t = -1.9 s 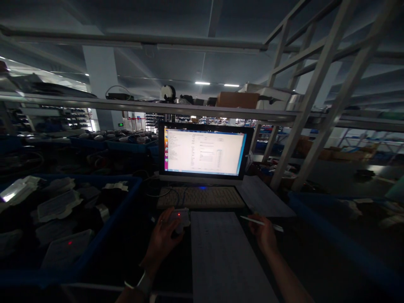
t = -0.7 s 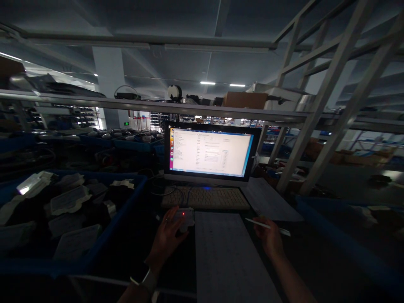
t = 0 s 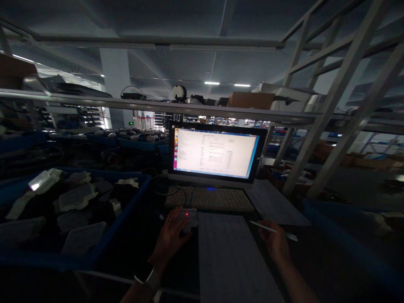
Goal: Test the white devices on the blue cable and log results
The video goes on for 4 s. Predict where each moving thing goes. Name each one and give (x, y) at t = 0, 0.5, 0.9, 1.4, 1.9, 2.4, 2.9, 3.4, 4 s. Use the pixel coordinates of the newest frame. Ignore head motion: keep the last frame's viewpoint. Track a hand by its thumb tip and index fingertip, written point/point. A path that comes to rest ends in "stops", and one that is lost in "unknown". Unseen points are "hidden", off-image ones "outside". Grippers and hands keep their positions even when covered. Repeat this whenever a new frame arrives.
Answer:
blue cable: (174, 194) (174, 194) (174, 194) (174, 194) (173, 192) (180, 177) (189, 183) stops
white pen: (270, 229) (272, 230) (272, 230) (272, 231) (271, 230) (271, 229) (271, 230) (302, 236) (321, 248)
left hand: (186, 229)/(188, 220) (186, 229)/(188, 220) (187, 230)/(188, 220) (184, 224)/(180, 211) (165, 217)/(159, 219) (173, 215)/(172, 212) (180, 217)/(181, 212) stops
right hand: (266, 221)/(260, 223) (269, 220)/(261, 224) (267, 220)/(261, 223) (267, 220)/(261, 223) (268, 219)/(261, 223) (269, 219)/(259, 223) (268, 218)/(258, 222) (290, 224)/(287, 220) (309, 242)/(311, 236)

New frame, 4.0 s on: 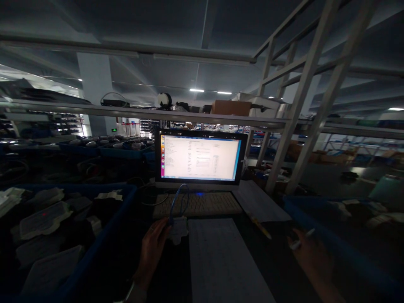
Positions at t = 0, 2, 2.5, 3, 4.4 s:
blue cable: (180, 188) (176, 183) (173, 180) (176, 181) (180, 188)
left hand: (169, 228)/(170, 221) (169, 225)/(169, 219) (170, 219)/(168, 216) (170, 225)/(169, 220) (169, 228)/(169, 221)

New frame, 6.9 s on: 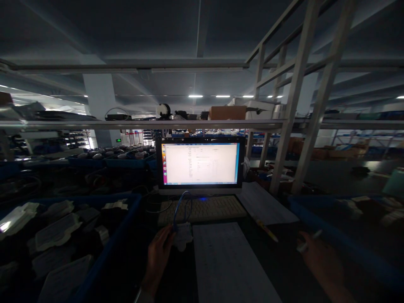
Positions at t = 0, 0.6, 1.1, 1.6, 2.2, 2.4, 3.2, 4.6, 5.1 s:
blue cable: (182, 194) (182, 195) (183, 195) (159, 189) (145, 199) stops
left hand: (173, 235)/(173, 227) (173, 235)/(173, 227) (173, 234)/(173, 228) (163, 230)/(160, 226) (157, 229)/(153, 229) stops
right hand: (301, 241)/(298, 235) (301, 240)/(298, 235) (301, 241)/(299, 234) (298, 235)/(298, 229) (295, 237)/(292, 229) stops

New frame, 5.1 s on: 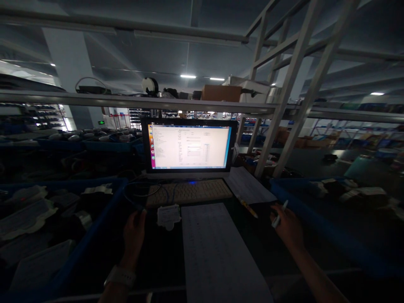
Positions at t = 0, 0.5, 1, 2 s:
white pen: (280, 215) (280, 215) (250, 202) (232, 199)
right hand: (272, 214)/(270, 207) (272, 214)/(270, 208) (243, 198)/(241, 191) (221, 198)/(222, 202)

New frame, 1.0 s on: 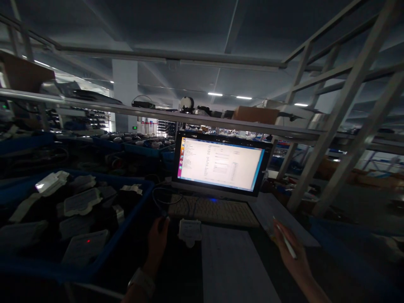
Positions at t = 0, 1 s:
white pen: (285, 240) (261, 229)
right hand: (276, 232)/(272, 223) (247, 224)/(246, 229)

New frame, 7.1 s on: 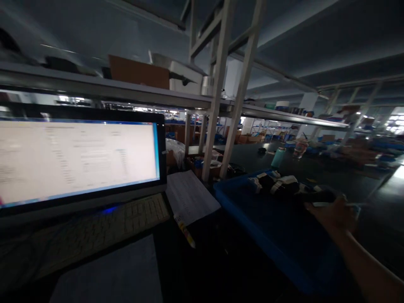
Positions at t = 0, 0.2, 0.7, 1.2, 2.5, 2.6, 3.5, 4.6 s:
white plastic device: (322, 200) (274, 224) outside outside outside outside outside outside
white pen: (351, 205) (289, 222) (21, 293) (57, 272) (175, 232) (176, 232) (174, 226) (172, 231)

